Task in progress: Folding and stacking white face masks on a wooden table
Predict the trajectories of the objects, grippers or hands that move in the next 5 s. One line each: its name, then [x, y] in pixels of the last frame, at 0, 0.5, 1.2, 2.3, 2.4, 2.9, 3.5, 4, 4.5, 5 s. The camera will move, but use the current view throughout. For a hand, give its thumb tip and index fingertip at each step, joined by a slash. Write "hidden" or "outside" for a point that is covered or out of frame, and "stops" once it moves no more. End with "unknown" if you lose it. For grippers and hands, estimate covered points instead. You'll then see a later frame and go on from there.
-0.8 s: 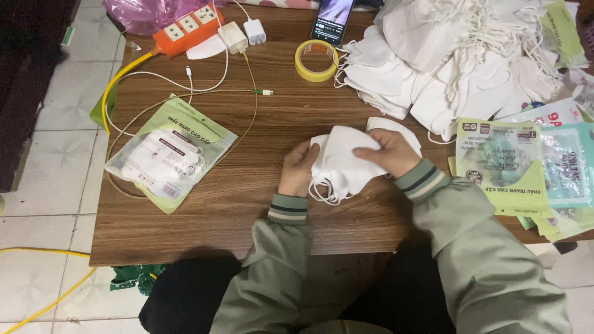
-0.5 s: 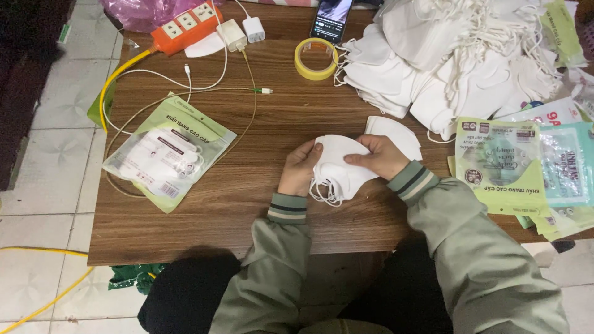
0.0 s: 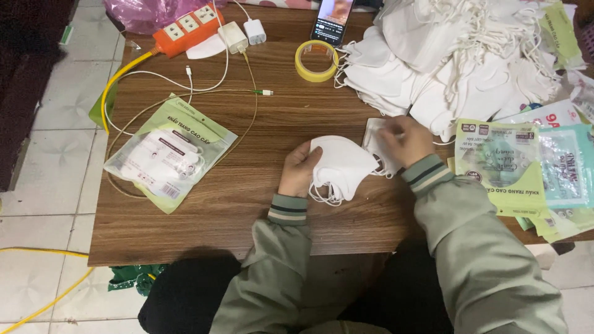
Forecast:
white face mask: [379, 142] [384, 143] [381, 146] [384, 145] [384, 145] [382, 143] [361, 166] [345, 173] [350, 172] [341, 168]
left hand: [323, 147]/[323, 138] [321, 156]/[327, 145] [320, 155]/[327, 143] [318, 155]/[324, 143] [319, 155]/[324, 143] [317, 154]/[323, 142] [322, 144]/[328, 139] [325, 147]/[332, 150] [323, 144]/[332, 150] [328, 147]/[329, 146]
right hand: [376, 135]/[383, 125] [389, 144]/[402, 120] [386, 142]/[393, 128] [392, 135]/[398, 130] [393, 136]/[399, 127] [392, 130]/[394, 118] [368, 144]/[375, 134] [353, 153]/[356, 145] [353, 154]/[356, 145] [376, 135]/[381, 129]

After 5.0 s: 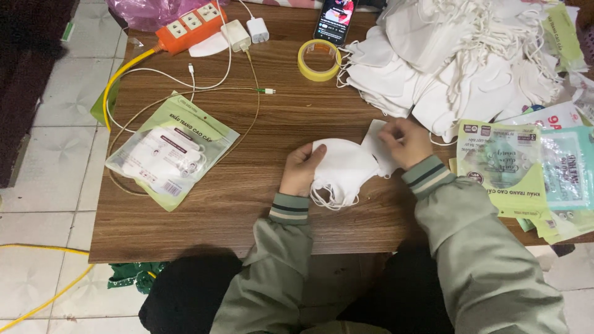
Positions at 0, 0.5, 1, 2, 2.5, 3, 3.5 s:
white face mask: [345, 167] [345, 164] [335, 158] hidden hidden hidden hidden
white face mask: [380, 147] [388, 146] [391, 130] [348, 172] [366, 172] [355, 154] [350, 157]
left hand: [329, 146]/[331, 145] [326, 153]/[324, 135] [318, 152]/[322, 143] [325, 144]/[334, 149] [319, 142]/[327, 153] [323, 144]/[322, 142] [321, 150]/[317, 132]
right hand: [378, 135]/[382, 129] [390, 142]/[399, 127] [403, 117]/[412, 104] [350, 151]/[350, 140] [360, 147]/[361, 139] [399, 131]/[397, 123] [417, 124]/[413, 116]

